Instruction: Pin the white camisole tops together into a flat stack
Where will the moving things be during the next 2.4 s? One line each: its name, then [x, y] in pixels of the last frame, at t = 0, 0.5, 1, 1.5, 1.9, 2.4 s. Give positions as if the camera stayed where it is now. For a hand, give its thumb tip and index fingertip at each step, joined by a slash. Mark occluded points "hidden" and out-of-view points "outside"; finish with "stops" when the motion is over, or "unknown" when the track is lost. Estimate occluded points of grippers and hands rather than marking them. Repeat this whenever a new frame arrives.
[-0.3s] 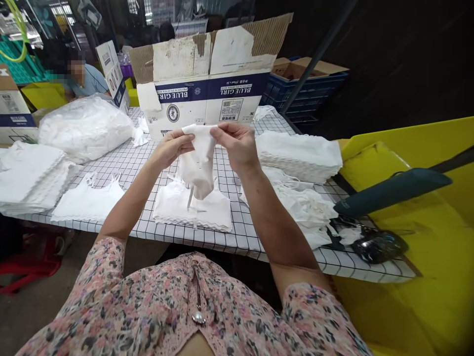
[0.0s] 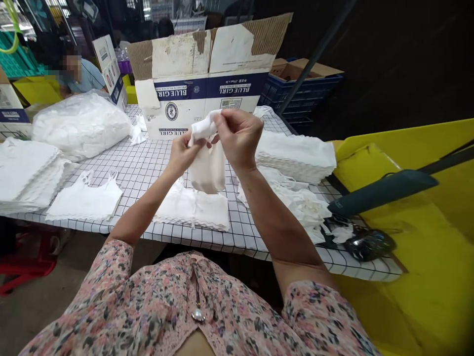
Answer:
white camisole top: [207, 156] [217, 140] [207, 158] [203, 171] [199, 161] [216, 165]
left hand: [212, 137]/[205, 142] [208, 115]/[216, 125] [208, 128]/[199, 136] [205, 141]/[198, 159] [192, 135]/[191, 151] [209, 99]/[205, 118]
right hand: [214, 111]/[213, 124] [234, 94]/[230, 107] [219, 126]/[221, 141] [228, 118]/[220, 137] [217, 140]/[219, 149] [217, 131]/[220, 128]

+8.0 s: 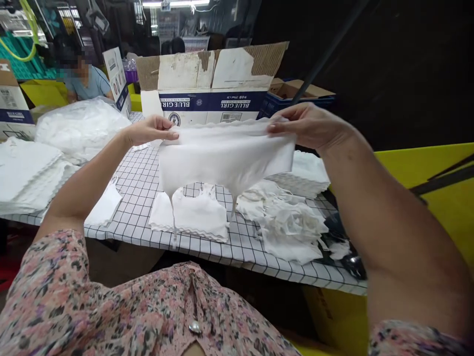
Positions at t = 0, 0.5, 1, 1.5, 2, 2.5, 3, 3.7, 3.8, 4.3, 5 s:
white camisole top: [224, 156] [213, 116] [201, 175] [198, 207] [197, 214] [199, 214] [199, 228] [193, 207] [192, 205] [192, 204] [198, 217]
right hand: [253, 129]/[266, 131] [242, 105]/[247, 105] [226, 173]/[228, 168] [234, 223]/[229, 224] [230, 247]/[220, 235] [218, 235]/[222, 211] [184, 164]/[188, 168] [179, 177]/[174, 178] [178, 181]/[174, 179] [183, 184]/[186, 187] [187, 202]/[190, 208]

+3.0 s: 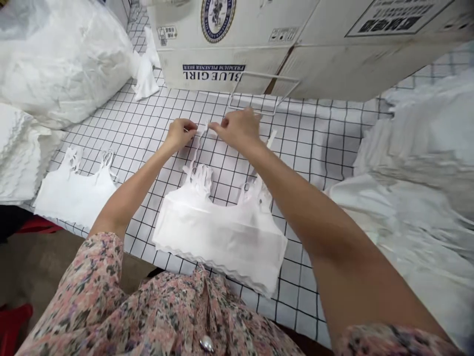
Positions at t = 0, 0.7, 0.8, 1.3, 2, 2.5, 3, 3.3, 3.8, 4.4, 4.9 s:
white camisole top: [221, 235] [215, 237] [214, 239] [214, 241] [223, 239] [222, 240] [220, 240] [225, 236] [224, 236] [220, 231] [207, 229]
left hand: [192, 133]/[196, 131] [199, 173]/[196, 178] [200, 183]/[197, 186] [207, 197]/[204, 198] [207, 216]/[204, 216] [209, 218]/[203, 219] [207, 217]/[201, 220] [208, 220]/[199, 219] [194, 211]/[187, 208] [200, 241]/[201, 210] [244, 150]/[248, 148]
right hand: [211, 125]/[219, 134] [197, 171]/[189, 169] [194, 182]/[187, 175] [201, 193]/[207, 196] [207, 210]/[211, 217] [202, 212]/[208, 219] [197, 213]/[206, 219] [198, 201]/[207, 202] [190, 161]/[195, 162] [242, 266]/[262, 239] [268, 125]/[275, 132]

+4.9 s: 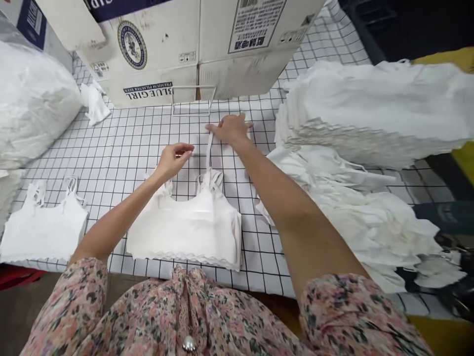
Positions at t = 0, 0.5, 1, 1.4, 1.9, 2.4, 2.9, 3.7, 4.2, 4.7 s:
white camisole top: [187, 229] [188, 227] [187, 239] [192, 235] [197, 230] [192, 224] [190, 222] [190, 221] [190, 221] [190, 226]
left hand: [190, 153]/[194, 151] [199, 150]/[203, 168] [211, 211]/[207, 214] [215, 207]/[212, 213] [205, 218]/[201, 217] [205, 218]/[207, 224] [205, 220]/[208, 228] [207, 219]/[208, 226] [207, 220]/[209, 226] [209, 222]/[210, 223]
right hand: [209, 129]/[216, 133] [205, 159]/[211, 169] [210, 218]/[207, 212] [213, 208]/[214, 208] [219, 209]/[221, 213] [212, 219]/[213, 224] [215, 231]/[213, 233] [215, 230]/[213, 236] [216, 227]/[218, 235] [206, 215]/[216, 224]

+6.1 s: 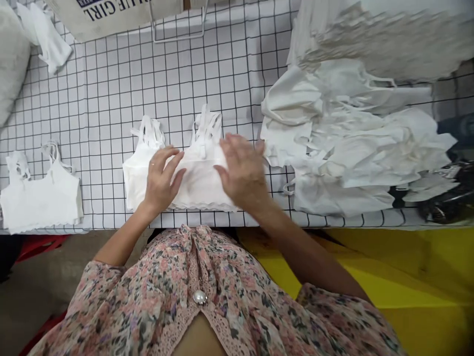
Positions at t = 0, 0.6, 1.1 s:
white camisole top: [191, 176] [188, 176] [181, 171]
left hand: [184, 171]/[186, 156] [172, 190]/[167, 166] [129, 186]/[120, 179]
right hand: [208, 166]/[209, 147] [212, 190]/[227, 160] [233, 181]/[240, 172]

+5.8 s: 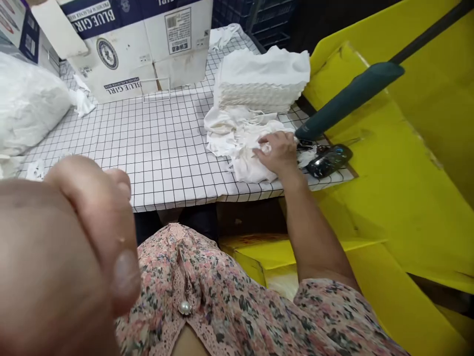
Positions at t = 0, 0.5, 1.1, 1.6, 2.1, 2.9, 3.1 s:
white camisole top: [261, 148] [268, 131] [210, 129] [167, 157] [167, 163] [167, 147] [167, 140]
right hand: [253, 152]/[253, 147] [289, 121]/[280, 118] [197, 112]/[207, 116] [177, 141]/[184, 144] [185, 158]/[191, 157] [157, 116]/[177, 129] [159, 103]/[172, 113]

